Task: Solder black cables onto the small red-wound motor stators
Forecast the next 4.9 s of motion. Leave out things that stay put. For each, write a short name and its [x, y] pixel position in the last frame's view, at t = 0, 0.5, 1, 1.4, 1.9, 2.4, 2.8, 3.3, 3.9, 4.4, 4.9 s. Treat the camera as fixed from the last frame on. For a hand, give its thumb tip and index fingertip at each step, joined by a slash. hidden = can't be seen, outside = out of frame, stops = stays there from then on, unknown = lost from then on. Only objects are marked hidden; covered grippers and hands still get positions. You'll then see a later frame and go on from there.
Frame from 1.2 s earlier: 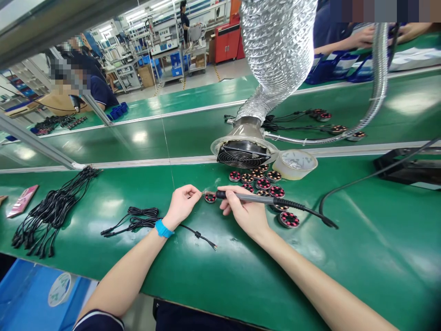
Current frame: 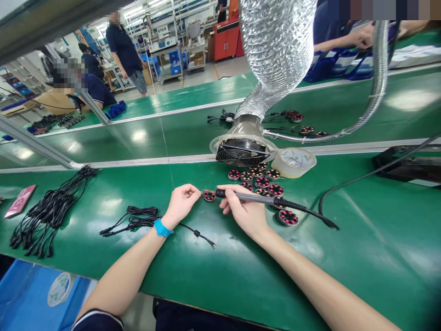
grey soldering iron: [249, 198] [251, 198] [247, 199] [226, 197] [218, 200] [218, 202] [224, 202] [222, 198] [254, 207] [247, 207] [253, 203]
right hand: [227, 188]/[217, 190] [228, 188]/[218, 190] [225, 189]/[217, 188] [214, 190]/[207, 181] [210, 194]/[201, 180] [210, 196]/[200, 184] [215, 197]/[204, 183] [210, 201]/[205, 183] [231, 194]/[221, 197] [226, 195]/[217, 201] [232, 192]/[222, 196]

